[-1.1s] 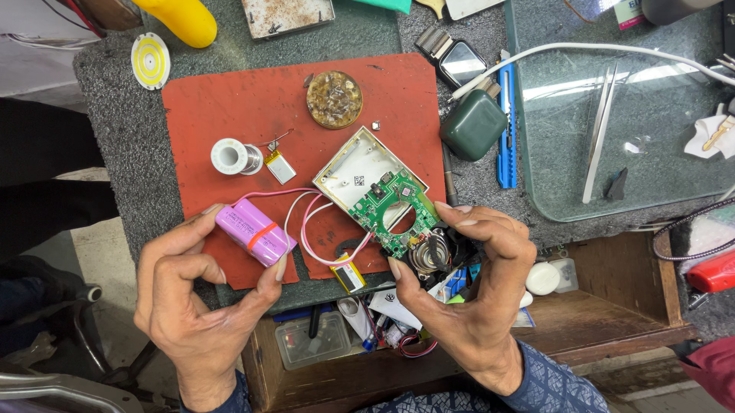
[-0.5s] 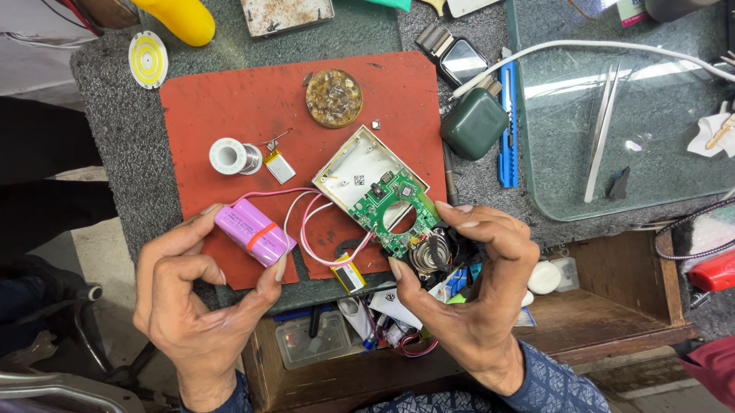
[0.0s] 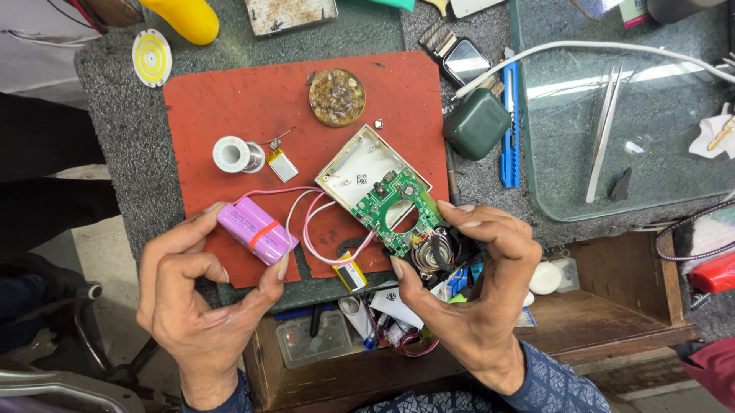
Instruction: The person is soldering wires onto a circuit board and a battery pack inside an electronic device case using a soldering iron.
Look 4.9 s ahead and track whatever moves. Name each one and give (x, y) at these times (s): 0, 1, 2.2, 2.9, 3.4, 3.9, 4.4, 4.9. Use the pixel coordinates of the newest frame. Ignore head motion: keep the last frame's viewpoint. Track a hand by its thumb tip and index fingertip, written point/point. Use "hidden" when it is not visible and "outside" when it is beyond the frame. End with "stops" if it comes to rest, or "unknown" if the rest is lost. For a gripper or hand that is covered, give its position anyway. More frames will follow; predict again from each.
purple battery pack with wires: (257, 231) (257, 232) (256, 229) (231, 223) stops
black soldering iron: hidden hidden hidden hidden hidden outside (532, 295) (531, 294)
left hand: (283, 251)/(223, 273) (284, 251)/(225, 275) (284, 248)/(226, 268) (338, 270)/(300, 241) (346, 261)/(331, 229) (346, 256)/(339, 238) (352, 256)/(347, 241) (356, 261)/(349, 245)
right hand: (398, 265)/(473, 225) (398, 264)/(471, 227) (397, 261)/(469, 222) outside outside (732, 161)/outside (438, 259)/(458, 246) (437, 257)/(455, 250)

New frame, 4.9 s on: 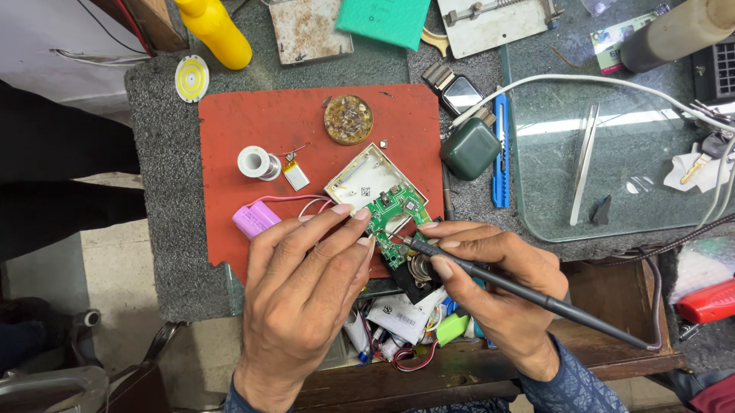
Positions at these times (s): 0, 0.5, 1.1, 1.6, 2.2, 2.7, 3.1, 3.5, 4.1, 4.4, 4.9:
purple battery pack with wires: (260, 223) (260, 223) (260, 223) (260, 223) (260, 223) (260, 223) (260, 223) (260, 223) (274, 233) (262, 238) outside
black soldering iron: (523, 291) (517, 296) (509, 306) (508, 307) (512, 302) (511, 304) (508, 308) (530, 295) (602, 285) (608, 285) (599, 279)
left hand: (368, 257)/(363, 241) (366, 259)/(364, 242) (367, 260)/(364, 242) (366, 255)/(362, 242) (352, 268)/(355, 249) (357, 261)/(351, 237) (355, 257)/(351, 238) (345, 253)/(343, 238) (304, 264)/(247, 221) (295, 256)/(236, 211) (433, 10)/outside
right hand: (439, 259)/(455, 253) (435, 259)/(453, 255) (425, 264)/(443, 258) (425, 265)/(444, 259) (430, 262)/(448, 258) (428, 262)/(445, 256) (419, 263)/(438, 259) (448, 253)/(462, 249) (571, 225)/(577, 223) (576, 221)/(580, 219) (570, 222)/(578, 208)

